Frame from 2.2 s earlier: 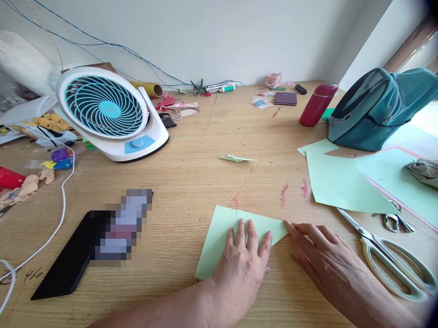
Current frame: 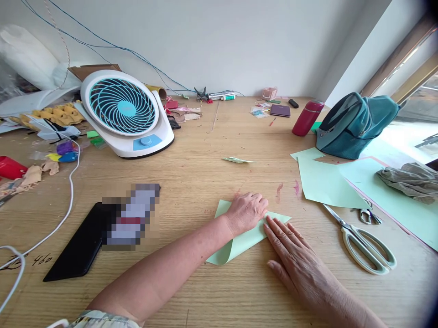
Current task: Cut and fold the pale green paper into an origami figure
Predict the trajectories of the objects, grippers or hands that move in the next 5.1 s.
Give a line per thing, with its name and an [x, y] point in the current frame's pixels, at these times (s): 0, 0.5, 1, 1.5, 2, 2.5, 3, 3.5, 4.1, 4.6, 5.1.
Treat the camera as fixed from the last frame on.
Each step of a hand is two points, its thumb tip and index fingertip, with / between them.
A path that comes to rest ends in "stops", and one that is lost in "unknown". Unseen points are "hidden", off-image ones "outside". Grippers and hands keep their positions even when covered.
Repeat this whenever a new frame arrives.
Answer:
left hand: [265, 210]/[261, 209] [265, 211]/[260, 209] [266, 211]/[261, 209] [266, 211]/[261, 208] [266, 210]/[261, 208] [266, 210]/[261, 208] [266, 210]/[262, 208] [266, 210]/[261, 208] [265, 209]/[261, 207] [262, 206]/[259, 207] [287, 270]/[277, 227]
right hand: [269, 259]/[264, 226] [276, 252]/[277, 221] [274, 254]/[271, 222] [274, 271]/[260, 238] [276, 283]/[259, 245] [268, 292]/[258, 245] [261, 311]/[248, 258] outside/[220, 304] outside/[221, 279] [274, 257]/[275, 227] [284, 246]/[280, 219]

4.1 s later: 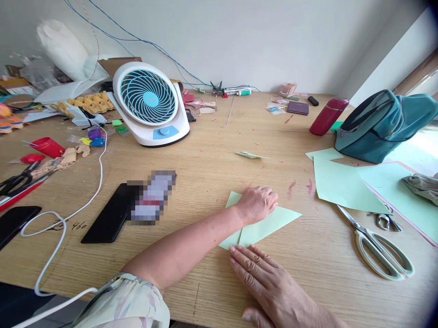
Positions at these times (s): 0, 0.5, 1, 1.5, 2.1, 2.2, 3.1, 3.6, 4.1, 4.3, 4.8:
pale green folded paper sheet: [252, 220] [251, 220] [250, 219] [250, 219] [251, 221] [251, 221] [251, 219] [251, 220] [253, 218] [253, 215] [256, 209]
left hand: [275, 203]/[270, 202] [272, 200]/[268, 201] [294, 261]/[286, 221] [294, 262]/[290, 224] [295, 268]/[292, 225] [295, 273]/[292, 228] [276, 287]/[285, 257] [248, 224]/[251, 212] [254, 253]/[253, 207] [249, 240]/[253, 204] [238, 216]/[240, 191]
right hand: [243, 307]/[230, 259] [281, 248]/[285, 219] [292, 240]/[290, 213] [263, 206]/[256, 188] [267, 199]/[261, 184] [267, 198]/[262, 184] [286, 189]/[284, 177] [292, 192]/[283, 184] [280, 204]/[274, 198] [278, 206]/[274, 202] [273, 217]/[270, 210]

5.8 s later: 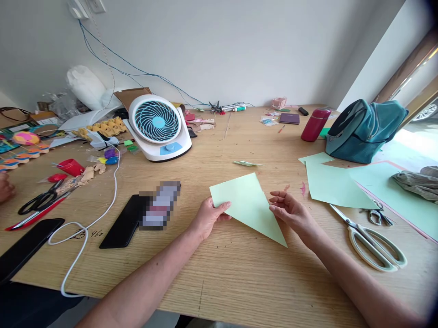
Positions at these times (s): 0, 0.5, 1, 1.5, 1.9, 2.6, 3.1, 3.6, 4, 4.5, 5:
pale green folded paper sheet: [247, 200] [248, 198] [246, 195] [241, 199] [245, 194] [240, 182] [241, 185] [258, 214] [256, 219] [255, 220] [257, 231]
left hand: [235, 203]/[230, 199] [236, 205]/[233, 198] [244, 213]/[237, 212] [252, 226]/[251, 216] [240, 209]/[237, 207] [220, 189]/[218, 190] [220, 189]/[216, 191] [237, 211]/[238, 206] [231, 224]/[247, 216] [241, 249]/[245, 212] [242, 259]/[251, 234]
right hand: [270, 205]/[270, 196] [266, 220]/[267, 224] [261, 227]/[260, 219] [253, 229]/[250, 211] [257, 224]/[257, 212] [272, 211]/[266, 204] [281, 203]/[275, 193] [274, 218]/[265, 205] [282, 222]/[255, 211] [271, 242]/[259, 212] [270, 258]/[256, 229]

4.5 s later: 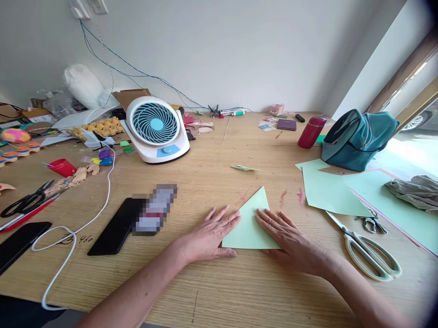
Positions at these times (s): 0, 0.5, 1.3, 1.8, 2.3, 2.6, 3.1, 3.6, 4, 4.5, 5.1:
pale green folded paper sheet: [253, 226] [255, 238] [254, 223] [251, 223] [254, 222] stops
left hand: [238, 256]/[243, 218] [239, 267]/[248, 241] [238, 231]/[241, 234] [238, 221]/[237, 223] [237, 221]/[236, 223] [235, 220]/[235, 222] [238, 224]/[254, 227] [243, 255]/[260, 233] [244, 262]/[259, 234] stops
right hand: [268, 249]/[257, 218] [268, 266]/[254, 236] [265, 240]/[259, 236] [262, 224]/[256, 218] [263, 222]/[259, 223] [264, 222]/[260, 220] [261, 222]/[258, 219] [263, 221]/[258, 219] [258, 225]/[254, 218] [263, 225]/[256, 218] [263, 230]/[254, 219]

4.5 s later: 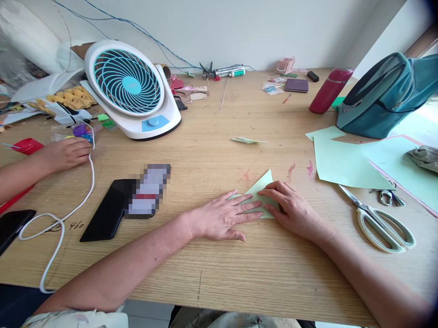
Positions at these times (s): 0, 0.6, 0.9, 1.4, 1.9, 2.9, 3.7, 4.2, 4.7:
left hand: [247, 243]/[264, 216] [247, 243]/[264, 216] [247, 242]/[264, 217] [244, 230]/[260, 209] [238, 209]/[241, 203] [250, 223]/[263, 218] [223, 234]/[234, 216] [221, 231]/[232, 214] [258, 249]/[258, 219]
right hand: [268, 203]/[259, 196] [267, 208]/[258, 197] [280, 205]/[262, 193] [260, 196]/[245, 189] [260, 196]/[244, 187] [261, 195]/[247, 187] [261, 194]/[246, 186] [261, 194]/[247, 186] [268, 190]/[257, 185]

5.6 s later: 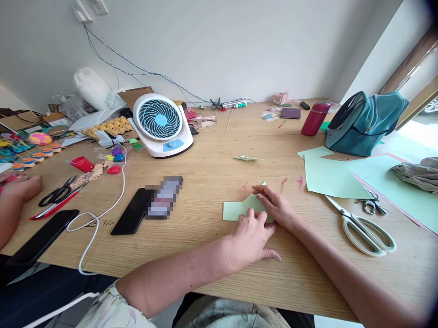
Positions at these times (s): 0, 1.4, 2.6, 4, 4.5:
pale green folded paper sheet: [248, 207] [256, 213] [261, 218] [262, 210] [258, 198]
left hand: [281, 258]/[269, 227] [245, 215]/[247, 205] [257, 232]/[258, 210] [249, 210]/[248, 191] [256, 210]/[250, 202]
right hand: [260, 194]/[253, 190] [267, 198]/[262, 197] [264, 211]/[273, 214] [273, 195]/[272, 193] [284, 189]/[287, 174]

